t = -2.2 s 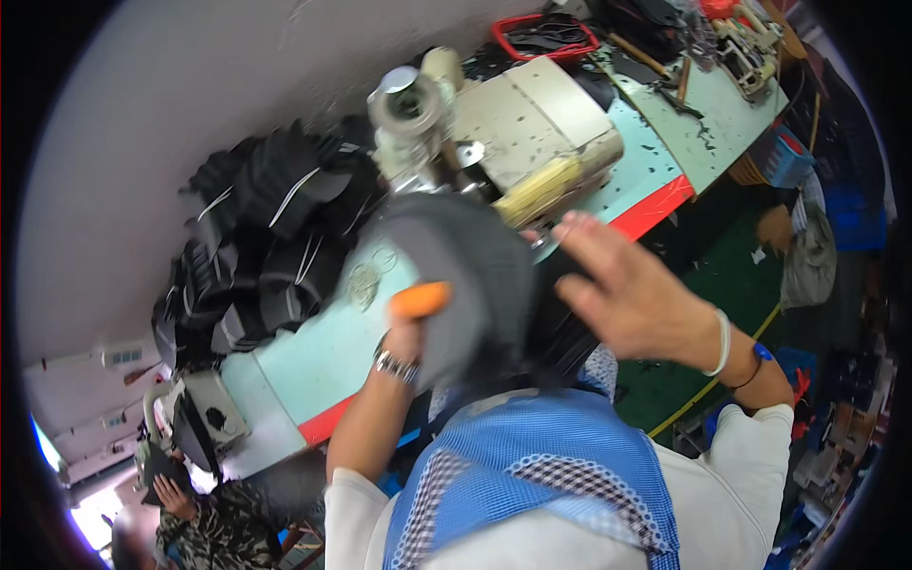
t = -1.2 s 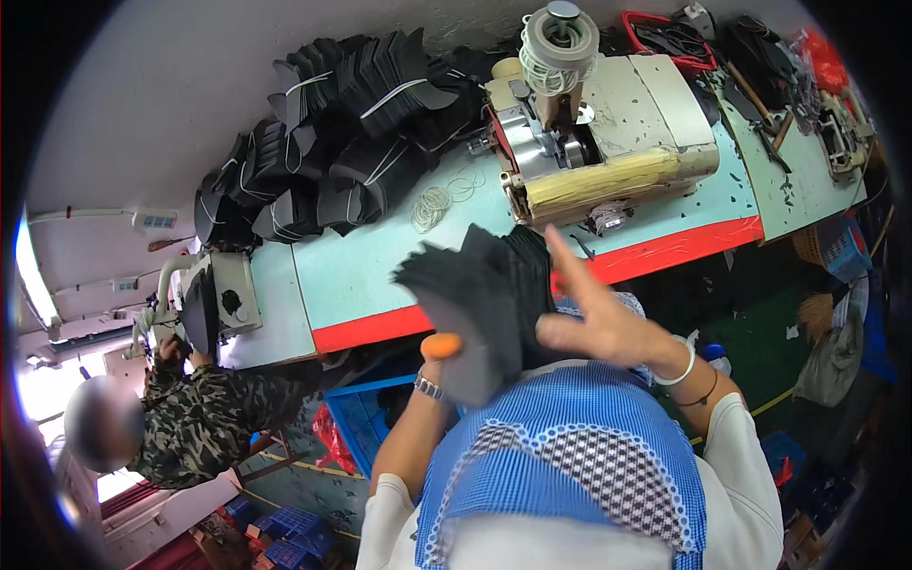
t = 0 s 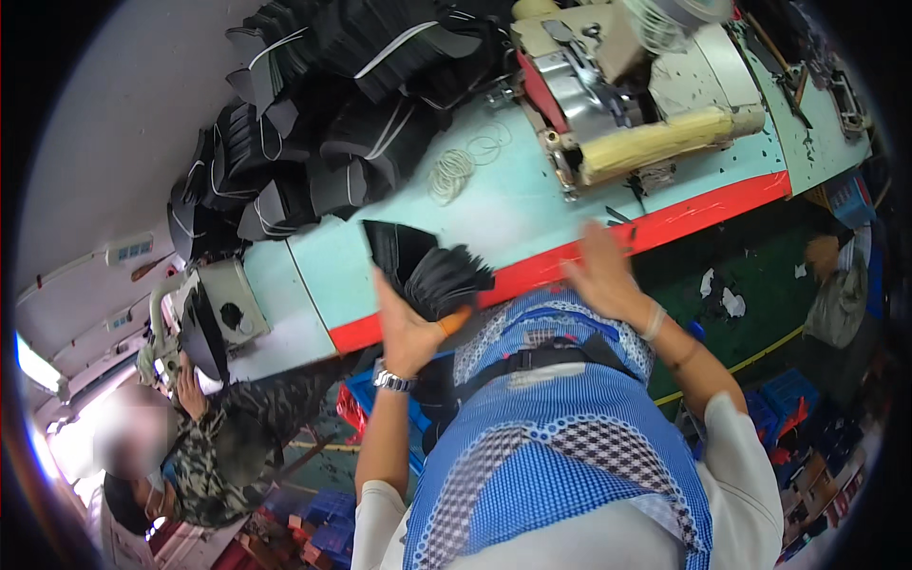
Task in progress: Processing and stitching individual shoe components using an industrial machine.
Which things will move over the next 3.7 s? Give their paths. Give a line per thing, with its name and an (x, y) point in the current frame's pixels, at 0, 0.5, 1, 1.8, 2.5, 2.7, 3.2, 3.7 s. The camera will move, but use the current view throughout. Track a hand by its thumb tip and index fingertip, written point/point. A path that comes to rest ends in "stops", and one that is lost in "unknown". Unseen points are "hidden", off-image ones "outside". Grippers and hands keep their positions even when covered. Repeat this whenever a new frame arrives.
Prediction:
large stack of black shoe pieces: (425, 271) (374, 273) (380, 273) (319, 314) (339, 309) (336, 324) (388, 384) (366, 353)
white elastic band: (483, 148) (483, 148) (481, 144) (359, 275) (307, 357) (312, 357) (321, 435) (320, 414)
left hand: (456, 318)/(400, 263) (407, 306)/(326, 265) (395, 302)/(335, 264) (329, 332)/(351, 320) (313, 333)/(341, 280) (295, 370)/(327, 312) (324, 451)/(368, 335) (360, 330)/(373, 299)
right hand: (577, 265)/(589, 233) (499, 157)/(508, 148) (515, 146)/(521, 138) (412, 255)/(429, 254) (343, 332)/(389, 332) (361, 326)/(394, 335) (373, 268)/(351, 226) (352, 279)/(374, 290)

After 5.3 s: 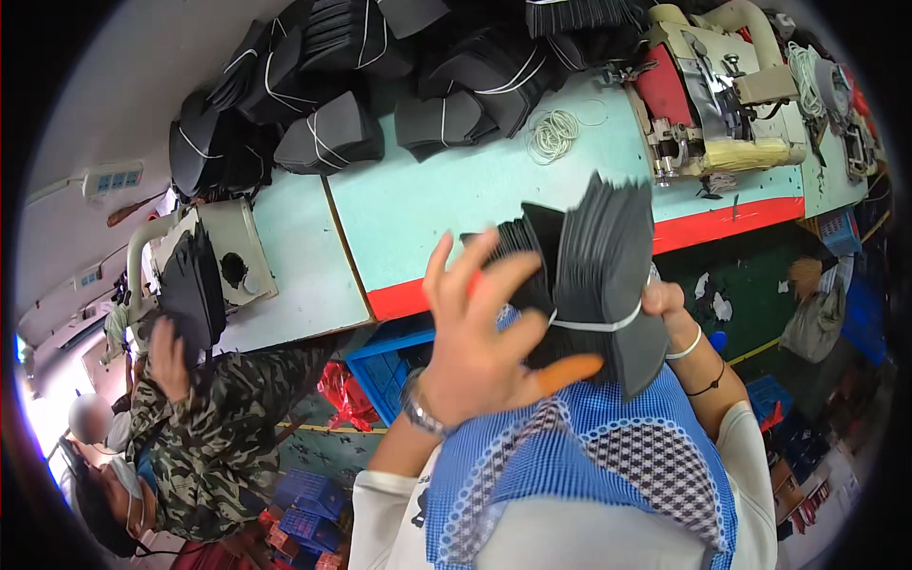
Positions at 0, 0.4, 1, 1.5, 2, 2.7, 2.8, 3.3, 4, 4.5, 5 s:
large stack of black shoe pieces: (584, 292) (419, 301) hidden hidden hidden hidden hidden hidden hidden hidden hidden
small stack of black shoe pieces: (442, 121) (442, 121) (433, 123) (574, 350) (618, 317) (475, 388) (461, 396) (495, 424) (539, 342) (476, 333) (477, 333)
white elastic band: (591, 326) (440, 303) hidden hidden hidden hidden hidden hidden hidden hidden hidden
white elastic band: (443, 121) (443, 121) (430, 123) (588, 374) (552, 380) (479, 388) (463, 401) (520, 401) (452, 383) hidden hidden
left hand: (577, 355)/(535, 325) (423, 334)/(432, 296) (405, 111)/(417, 115) (501, 339)/(508, 304) (629, 332)/(552, 282) (470, 335)/(498, 283) (459, 329)/(491, 284) (494, 464)/(523, 365) (551, 346)/(523, 276) (486, 280)/(487, 262) (492, 271)/(489, 254)
right hand: (642, 294)/(577, 259) (514, 282)/(488, 231) (823, 361)/(650, 449) (819, 454)/(741, 507) (795, 425)/(759, 438) (519, 333)/(522, 323) (505, 334)/(506, 327) (575, 371)/(591, 362) (488, 301)/(438, 257) (505, 311)/(507, 288) (511, 296)/(510, 290)

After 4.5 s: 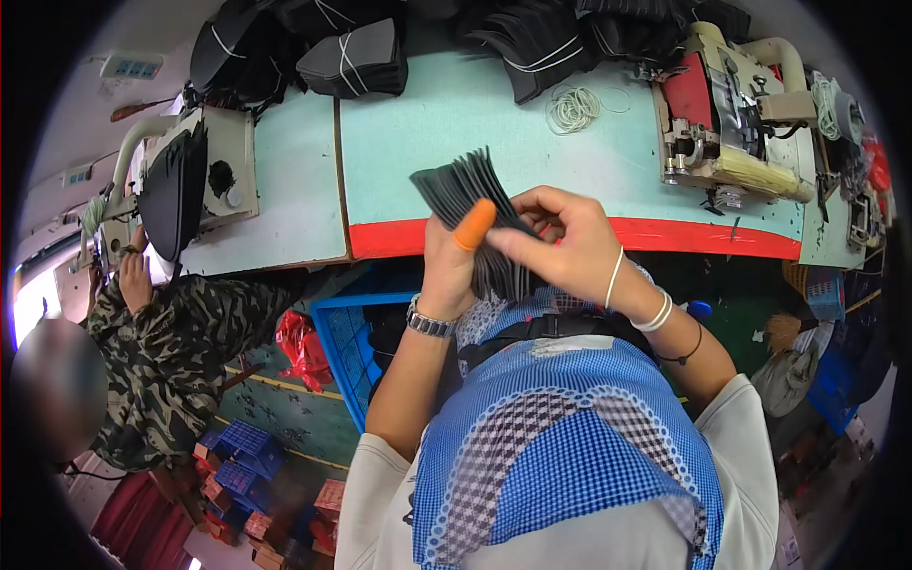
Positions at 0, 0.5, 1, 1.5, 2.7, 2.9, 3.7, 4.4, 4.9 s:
small stack of black shoe pieces: (482, 221) (481, 215) (492, 208) (475, 208) (497, 177) (461, 145) (576, 245) (663, 131) (735, 279)
left hand: (486, 211)/(489, 199) (494, 203)/(494, 189) (502, 214)/(500, 193) (454, 200)/(475, 192) (485, 158)/(462, 152) (476, 162)/(453, 155) (555, 206)/(570, 186) (709, 285)/(708, 273) (756, 306)/(695, 171)
right hand: (502, 242)/(507, 223) (512, 228)/(509, 229) (523, 223)/(524, 219) (492, 235)/(495, 209) (553, 216)/(573, 206) (570, 202)/(583, 195) (579, 281)/(558, 230) (660, 151)/(647, 130) (771, 304)/(703, 277)

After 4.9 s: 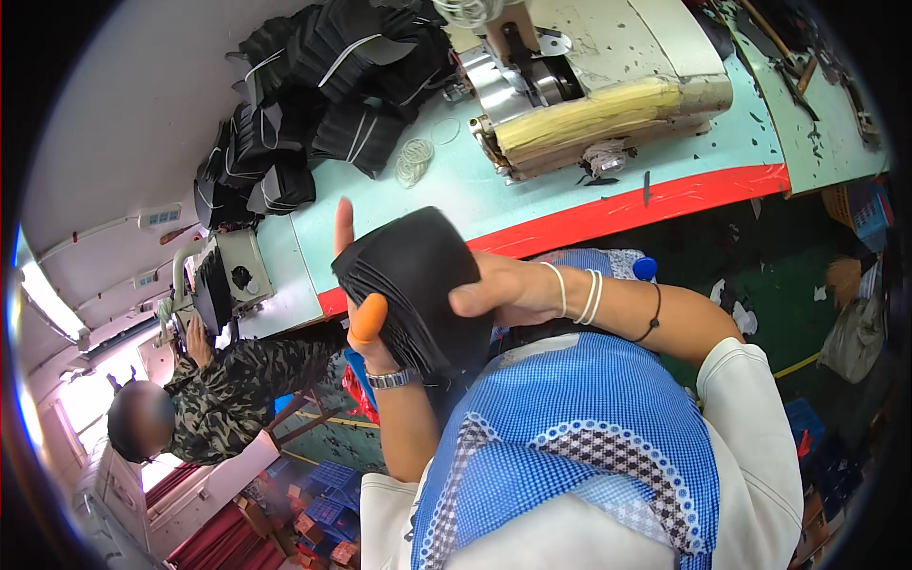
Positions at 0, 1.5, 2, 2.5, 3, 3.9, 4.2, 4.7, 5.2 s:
small stack of black shoe pieces: (416, 289) (523, 157) (532, 160) (534, 150) (539, 147) (547, 151) (550, 149) (546, 144) (554, 154)
left hand: (350, 321)/(358, 216) (483, 129)/(499, 149) (488, 123)/(499, 145) (477, 128)/(487, 141) (483, 126)/(491, 145) (483, 134)/(487, 143) (483, 131)/(483, 134) (484, 130)/(474, 150) (481, 152)/(492, 142)
right hand: (445, 306)/(408, 294) (557, 169)/(549, 173) (565, 164)/(556, 159) (563, 158)/(556, 151) (570, 153)/(564, 146) (569, 162)/(581, 140) (572, 160)/(598, 136) (569, 159)/(594, 134) (577, 164)/(603, 143)

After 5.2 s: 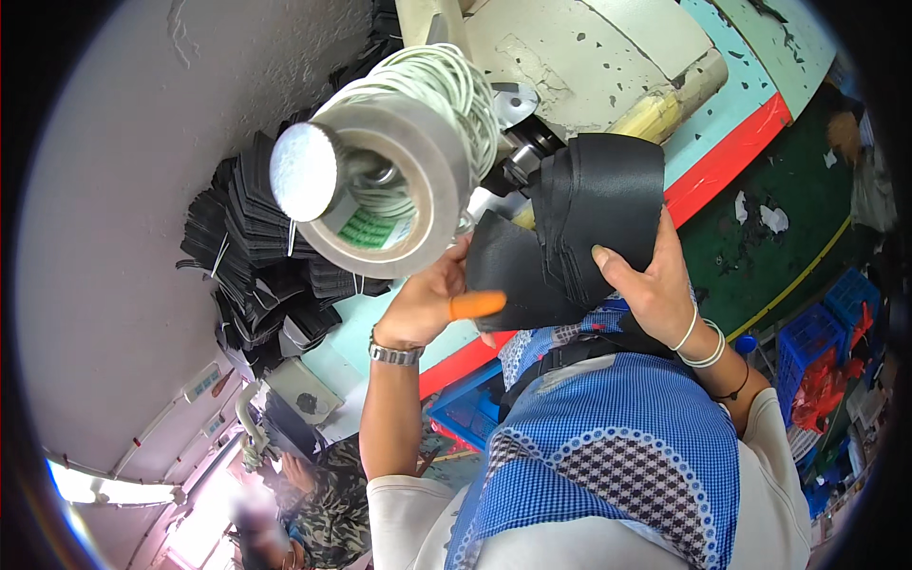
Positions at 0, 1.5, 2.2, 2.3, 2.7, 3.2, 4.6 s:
small stack of black shoe pieces: (570, 239) (593, 292) (598, 352) (596, 367) (527, 295) (498, 295) (531, 280)
left hand: (493, 265)/(496, 236) (565, 298)/(583, 259) (506, 294)/(584, 249) (496, 310)/(582, 252) (511, 262)/(502, 227) (474, 246)/(470, 247) (437, 247)/(440, 234)
right hand: (601, 253)/(618, 205) (666, 295)/(606, 257) (639, 355)/(583, 336) (640, 395)/(581, 371) (574, 344)/(563, 297) (516, 318)/(499, 321) (532, 305)/(517, 294)

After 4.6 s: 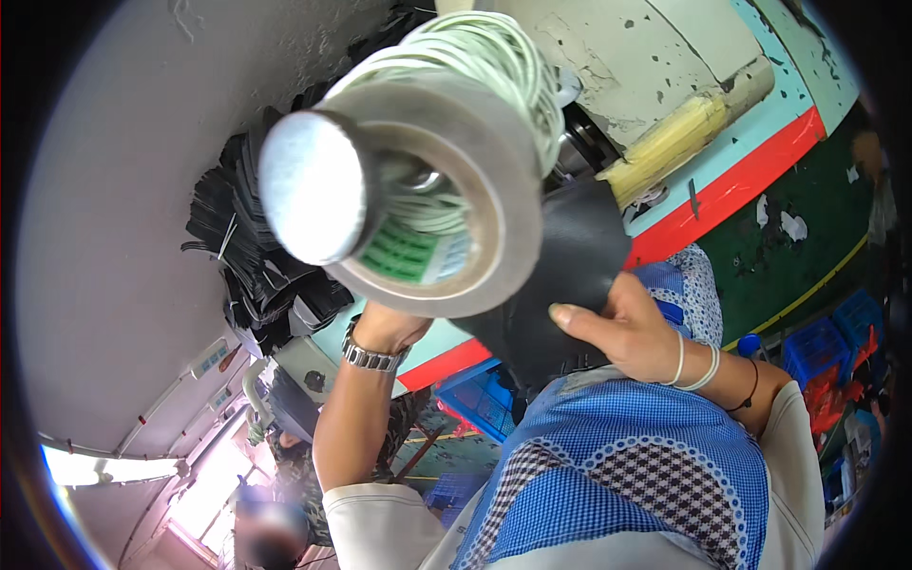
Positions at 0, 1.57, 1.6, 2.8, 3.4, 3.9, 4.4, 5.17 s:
small stack of black shoe pieces: (559, 278) (587, 250) (602, 241) (623, 230) (639, 207) (645, 214) (662, 202) (671, 189)
left hand: (461, 235)/(464, 221) (498, 211)/(495, 203) (495, 210)/(493, 203) (516, 254)/(532, 260) (509, 233)/(529, 238) (500, 238)/(516, 236) (501, 236)/(527, 242) (496, 246)/(519, 237)
right hand: (560, 307)/(544, 293) (586, 291)/(571, 266) (588, 288)/(573, 264) (648, 235)/(637, 200) (674, 206)/(667, 174) (676, 206)/(669, 179) (674, 210)/(671, 187) (673, 215)/(667, 183)

